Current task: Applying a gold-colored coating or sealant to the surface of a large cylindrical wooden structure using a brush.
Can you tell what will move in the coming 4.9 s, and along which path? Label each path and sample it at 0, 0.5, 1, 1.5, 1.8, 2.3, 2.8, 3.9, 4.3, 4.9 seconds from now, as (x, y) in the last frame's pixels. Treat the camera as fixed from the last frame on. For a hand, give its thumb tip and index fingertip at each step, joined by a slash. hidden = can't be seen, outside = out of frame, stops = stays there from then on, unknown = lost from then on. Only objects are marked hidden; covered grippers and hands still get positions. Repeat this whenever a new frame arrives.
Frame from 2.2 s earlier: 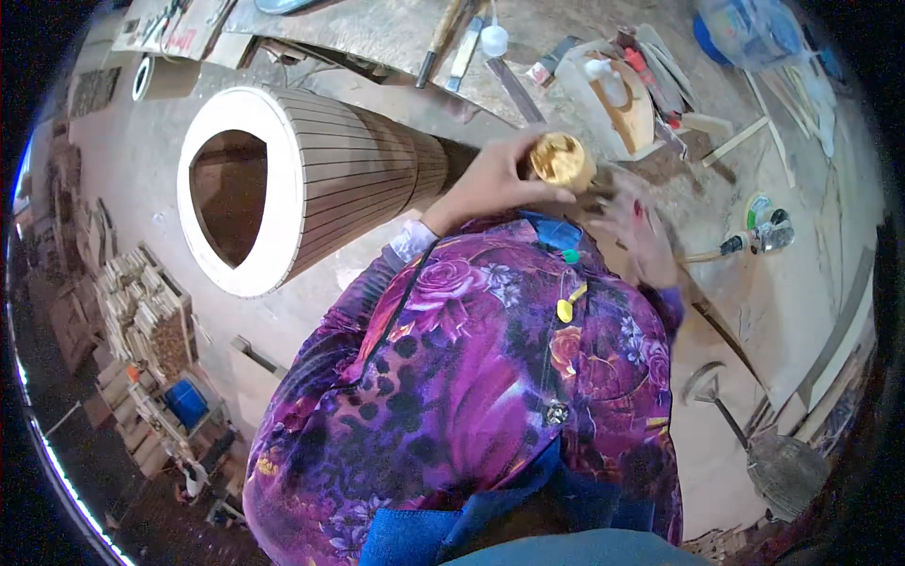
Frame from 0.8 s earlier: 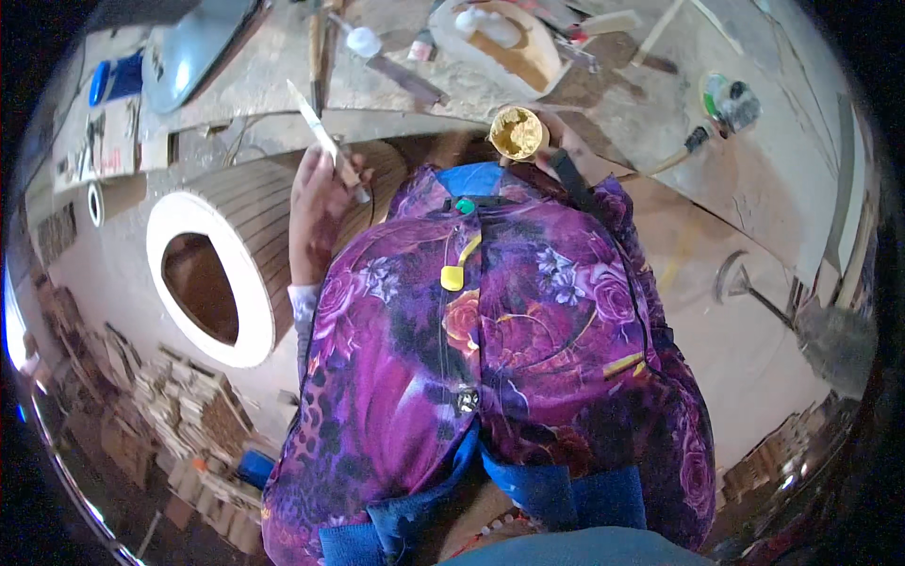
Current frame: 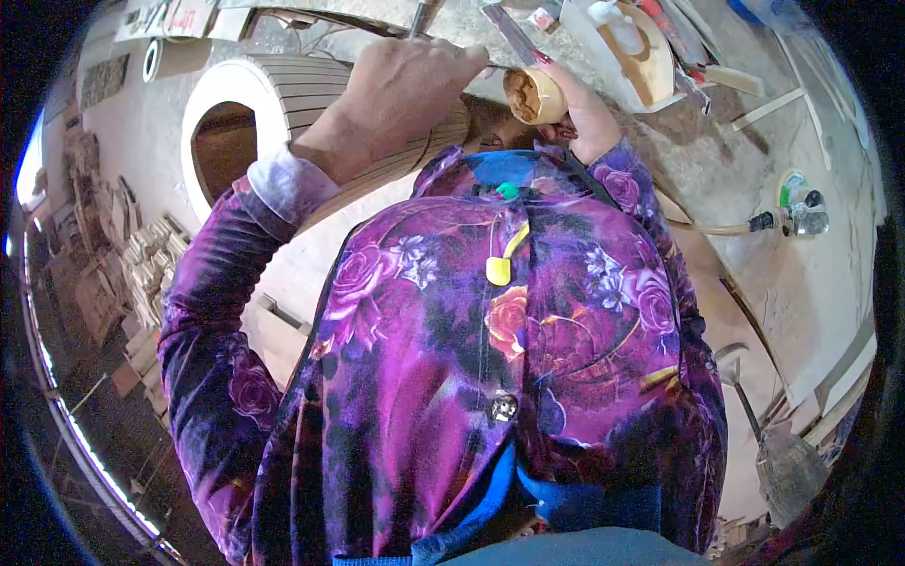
small cup of yellow putty: (533, 96) (536, 99) (511, 55) (499, 55) (505, 47) (521, 18) (515, 25) (500, 75) (513, 76) (494, 36)
flat narrow putty knife: (461, 74) (492, 87) (452, 64) (448, 53) (445, 47) hidden hidden (461, 55) (452, 80) hidden
left hand: (455, 70)/(460, 60) (470, 111)/(459, 100) (441, 96)/(434, 86) (419, 67)/(418, 58) (438, 74)/(428, 69) (448, 70)/(430, 53) (438, 62)/(449, 34) (433, 70)/(438, 52) (444, 102)/(441, 86) (429, 66)/(422, 44)
right hand: (546, 60)/(528, 81) (550, 62)/(525, 73) (536, 28)/(504, 20) (510, 10)/(482, 27) (518, 0)/(501, 11) outside (543, 2)/outside (510, 33)/(492, 47) (527, 33)/(508, 48) outside/(485, 1)

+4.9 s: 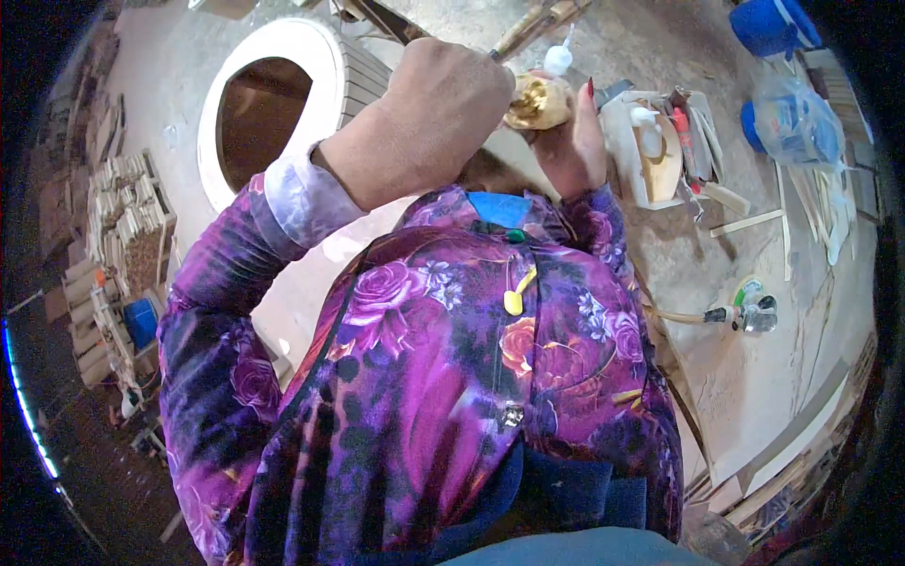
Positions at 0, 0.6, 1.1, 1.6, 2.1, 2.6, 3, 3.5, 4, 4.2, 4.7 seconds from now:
small cup of yellow putty: (537, 102) (537, 101) (533, 116) (548, 93) (545, 108) (540, 117) (535, 119) (545, 132) (553, 143) (561, 146) (573, 142)
flat narrow putty knife: hidden hidden (506, 95) (524, 101) hidden hidden hidden hidden hidden (553, 86) (489, 122)
left hand: (487, 109)/(489, 88) (464, 97)/(478, 70) (464, 110)/(476, 95) (479, 125)/(501, 105) (485, 128)/(504, 107) (482, 140)/(489, 132) (480, 140)/(481, 133) (528, 151)/(537, 140) (549, 141)/(566, 136) (573, 122)/(581, 119) (564, 135)/(555, 117)
right hand: (590, 85)/(543, 69) (569, 82)/(548, 75) (548, 85)/(541, 88) (588, 60)/(565, 61) (591, 84)/(554, 82) (590, 93)/(551, 93) (582, 87)/(537, 92) (580, 107)/(525, 106) (582, 115)/(534, 120) (591, 124)/(550, 121) (585, 110)/(546, 109)

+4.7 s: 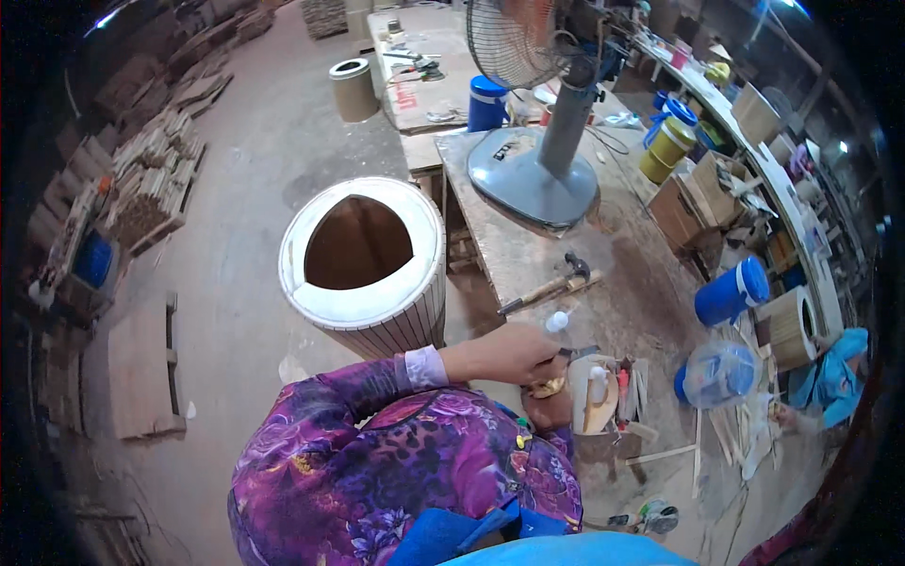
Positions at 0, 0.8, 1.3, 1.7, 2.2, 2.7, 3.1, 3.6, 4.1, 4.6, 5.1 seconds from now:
small cup of yellow putty: (547, 383) (436, 388) (241, 376) (236, 379) (267, 325) (250, 265) (260, 260) (256, 261) (242, 259) (253, 205) (257, 159)
flat narrow putty knife: (518, 350) (451, 356) (227, 353) (220, 362) (259, 301) (239, 240) (246, 227) (200, 236) (209, 244) (225, 186) (235, 141)
left hand: (554, 374)/(552, 362) (423, 413)/(443, 363) (249, 398)/(243, 343) (245, 395)/(233, 350) (276, 349)/(273, 294) (251, 289)/(262, 234) (249, 280)/(261, 229) (207, 241)/(206, 233) (211, 248)/(213, 245) (227, 192)/(229, 190) (236, 144)/(239, 141)
right hand: (566, 363)/(540, 354) (471, 359)/(446, 358) (94, 448)/(93, 444) (84, 414)/(84, 414) (133, 371)/(130, 363) (125, 331)/(128, 333) (251, 282)/(280, 245) (241, 275)/(262, 246) (230, 271)/(245, 243) (242, 217)/(255, 193) (247, 170)/(257, 152)

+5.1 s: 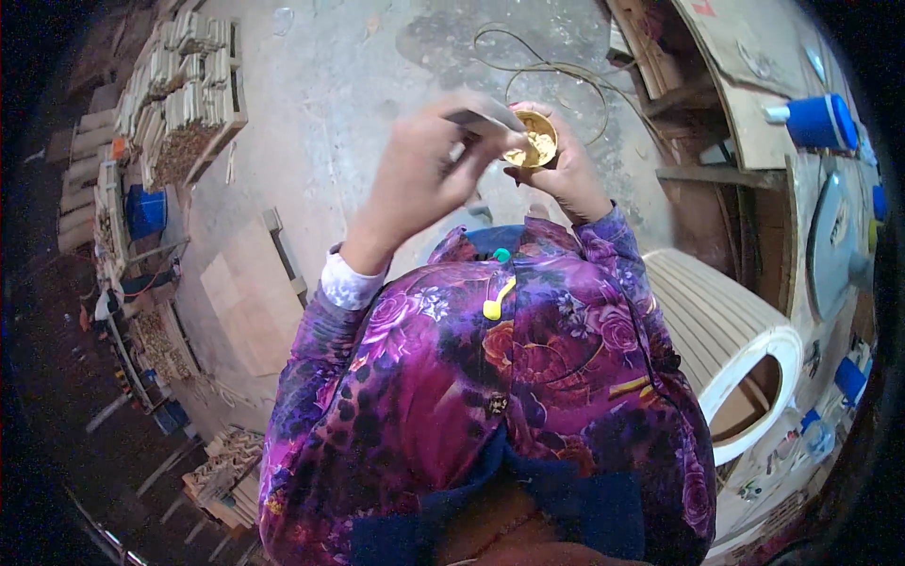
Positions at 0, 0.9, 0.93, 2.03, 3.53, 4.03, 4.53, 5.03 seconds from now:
small cup of yellow putty: (529, 140) (337, 13) (336, 9) outside outside outside hidden hidden
flat narrow putty knife: (484, 125) (261, 20) (272, 14) outside hidden hidden hidden hidden
left hand: (499, 139)/(506, 127) (277, 21)/(276, 13) (284, 20)/(282, 12) outside unknown
right hand: (507, 170)/(512, 111) (330, 41)/(327, 8) (328, 35)/(325, 3) outside outside outside unknown

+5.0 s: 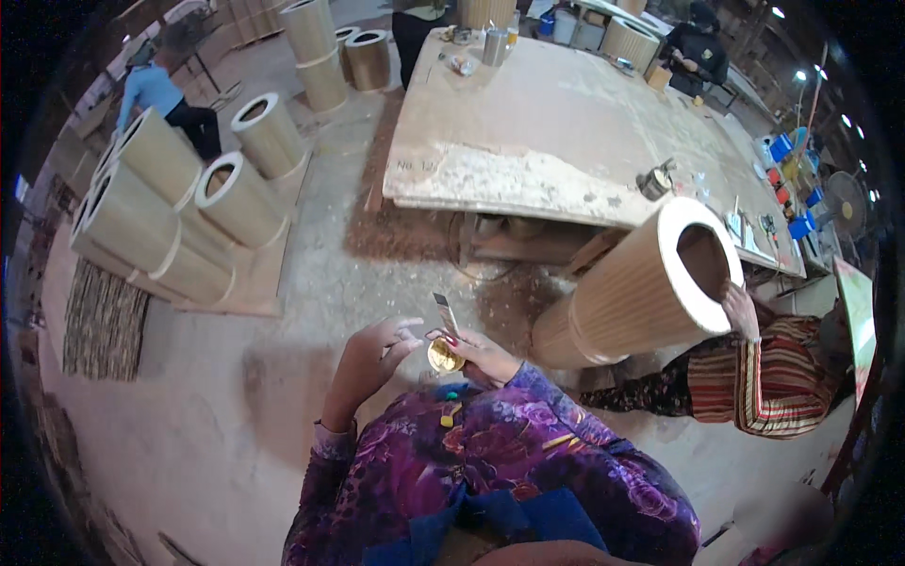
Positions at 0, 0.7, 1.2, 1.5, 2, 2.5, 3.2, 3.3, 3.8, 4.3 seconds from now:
small cup of yellow putty: (445, 355) (337, 161) (303, 112) (318, 86) (343, 40) (345, 22) (381, 10) (388, 6) outside outside
flat narrow putty knife: (448, 320) (345, 144) (317, 97) (333, 72) (357, 29) (358, 12) (390, 6) (397, 2) outside outside
left hand: (418, 343)/(419, 322) (295, 184)/(300, 181) (261, 122)/(266, 122) (286, 95)/(290, 98) (311, 62)/(313, 62) (323, 41)/(326, 42) (361, 18)/(363, 20) (369, 13)/(372, 15) (401, 7)/(403, 8) outside
right hand: (450, 342)/(430, 336) (338, 151)/(330, 156) (308, 102)/(306, 109) (322, 77)/(320, 84) (348, 32)/(347, 40) (349, 15)/(349, 21) (384, 7)/(385, 10) (391, 3)/(390, 6) outside outside

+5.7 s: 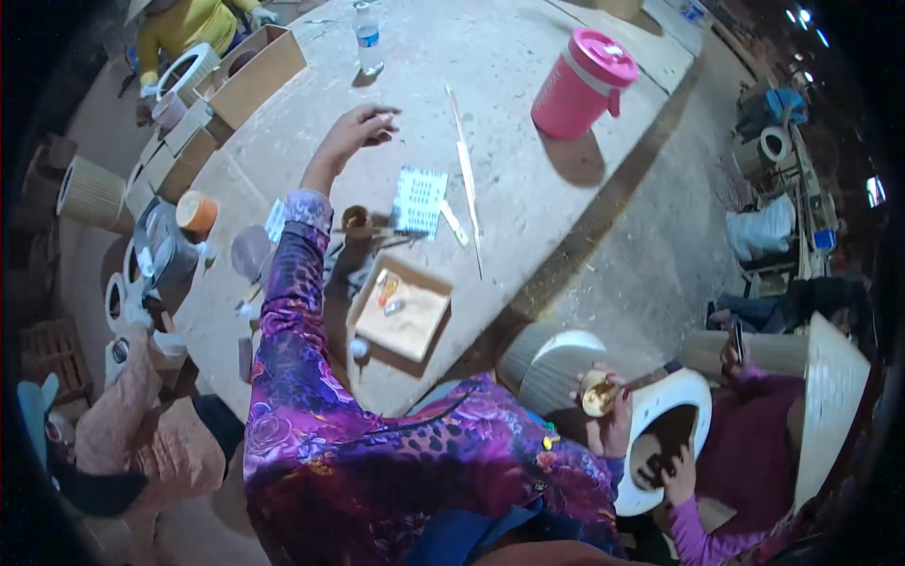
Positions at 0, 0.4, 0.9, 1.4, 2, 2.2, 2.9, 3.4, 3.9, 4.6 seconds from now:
small cup of yellow putty: (601, 396) (592, 376) (557, 368) (569, 383) (620, 413) (634, 432) (634, 451) (623, 488) (610, 510) (637, 488)
flat narrow putty knife: (646, 379) (621, 367) (591, 352) (602, 362) (660, 396) (675, 416) (676, 438) (659, 477) (652, 499) (688, 467)
clear plastic water bottle: (368, 38) (368, 38) (379, 47) (410, 80) (509, 164) (511, 167) (593, 223) (665, 451) (651, 501) (674, 529)
left hand: (390, 119)/(397, 115) (359, 56)/(352, 47) (356, 42)/(354, 41) (385, 73)/(378, 64) (460, 143)/(454, 123) (466, 150)/(458, 123) (510, 194)/(507, 156) (566, 387)/(582, 343) (557, 427)/(590, 387) (567, 426)/(607, 392)
right hand: (624, 391)/(610, 379) (613, 372)/(600, 356) (575, 361)/(562, 350) (590, 380)/(571, 367) (641, 409)/(624, 392) (657, 428)/(641, 409) (658, 449)/(643, 427) (641, 487)/(633, 465) (631, 509)/(621, 488) (659, 488)/(651, 467)

